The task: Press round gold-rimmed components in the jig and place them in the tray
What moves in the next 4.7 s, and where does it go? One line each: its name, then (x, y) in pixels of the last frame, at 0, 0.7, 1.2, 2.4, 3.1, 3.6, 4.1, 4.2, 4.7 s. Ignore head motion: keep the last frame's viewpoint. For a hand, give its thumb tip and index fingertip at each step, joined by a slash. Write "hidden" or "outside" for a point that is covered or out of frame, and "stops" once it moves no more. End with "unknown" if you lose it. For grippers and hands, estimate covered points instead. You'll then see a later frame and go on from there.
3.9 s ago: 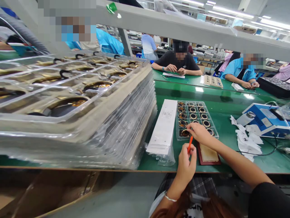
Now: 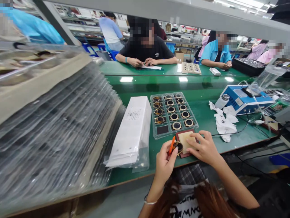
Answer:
orange stick tool: (172, 145) (171, 146) (171, 146) (170, 145) (167, 148) (165, 146) (164, 145) (164, 145) (169, 147)
right hand: (187, 148)/(187, 141) (190, 144)/(187, 141) (189, 145)/(187, 142) (193, 142)/(190, 136) (186, 146)/(187, 142) (183, 146)/(188, 143) (188, 143)/(188, 137) (188, 145)/(187, 138) (180, 151)/(178, 147)

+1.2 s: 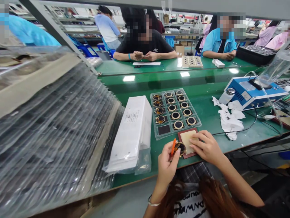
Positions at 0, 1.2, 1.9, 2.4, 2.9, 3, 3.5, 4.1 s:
orange stick tool: (173, 147) (172, 146) (169, 149) (167, 147) (166, 145) (166, 146) (171, 148) (174, 147)
round gold-rimmed component: (179, 149) (179, 149) (177, 151) (176, 150) (175, 150) (176, 150) (182, 151) (194, 135)
right hand: (192, 145)/(189, 142) (195, 143)/(192, 137) (189, 146)/(189, 143) (185, 146)/(190, 143) (191, 144)/(190, 137) (191, 146)/(189, 139) (182, 153)/(180, 149) (198, 137)/(194, 135)

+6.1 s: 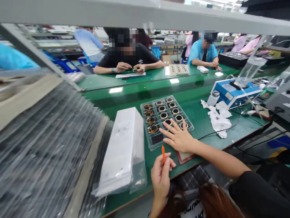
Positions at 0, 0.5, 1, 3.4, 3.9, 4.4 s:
right hand: (163, 140)/(158, 129) (161, 144)/(159, 133) (160, 147)/(158, 135) (161, 148)/(158, 136) (161, 148)/(159, 136) (169, 133)/(165, 128)

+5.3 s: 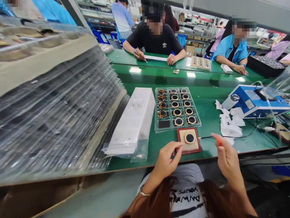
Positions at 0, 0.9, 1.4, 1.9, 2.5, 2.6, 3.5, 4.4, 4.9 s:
orange stick tool: (218, 140) (199, 144) (200, 146) (192, 135) (168, 120) (165, 119) (166, 134) (156, 142) (170, 144)
round gold-rimmed component: (189, 138) (189, 138) (189, 138) (189, 138) (166, 124) (163, 123) (162, 126) stops
round gold-rimmed component: (163, 114) (163, 114) (163, 114) (163, 114) (163, 114) (163, 114) (163, 114) (161, 117) (178, 145)
left hand: (181, 149)/(185, 146) (185, 151)/(188, 153) (185, 151)/(187, 153) (184, 151)/(187, 154) (183, 153)/(186, 156) (182, 154)/(186, 157) (163, 145)/(165, 137) (162, 147)/(161, 143) (182, 158)/(172, 138)
right hand: (218, 147)/(209, 140) (206, 146)/(202, 144) (205, 152)/(202, 146) (192, 141)/(189, 135) (166, 130)/(165, 119) (162, 129)/(162, 118) (164, 114)/(162, 119) (163, 113)/(163, 114) unknown

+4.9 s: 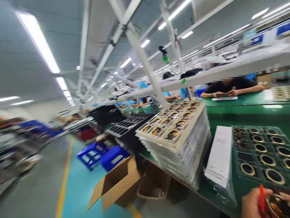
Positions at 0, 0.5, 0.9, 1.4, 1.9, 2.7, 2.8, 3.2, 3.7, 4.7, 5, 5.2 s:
orange stick tool: (262, 198) (256, 198) (249, 194) (251, 193) (253, 193) (252, 191) (253, 191) (255, 193) (257, 196) (258, 195) (265, 196) (265, 196)
round gold-rimmed component: (277, 206) (273, 206) (275, 207) (278, 209) (279, 211) (276, 207) (275, 207) (277, 210) (273, 208) outside outside outside
left hand: outside/(262, 190) outside/(263, 194) (271, 211)/(259, 190) (275, 212)/(264, 193) (274, 211)/(265, 196) (275, 208)/(267, 196) (275, 208)/(268, 196) (274, 210)/(269, 197) (277, 212)/(274, 203) outside/(278, 213) outside/(280, 200) outside/(281, 201)

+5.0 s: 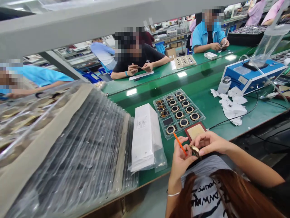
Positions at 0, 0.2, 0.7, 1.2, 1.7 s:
orange stick tool: (180, 145) (180, 145) (178, 147) (176, 147) (175, 147)
round gold-rimmed component: (195, 151) (202, 127) (199, 133) stops
left hand: (197, 156)/(187, 140) (196, 155)/(187, 140) (188, 152)/(187, 145) (186, 152)/(185, 146) (185, 152)/(184, 146)
right hand: (200, 155)/(198, 146) (202, 133)/(202, 126) (200, 138)/(196, 134) (200, 138)/(196, 135) (183, 125)/(174, 114)

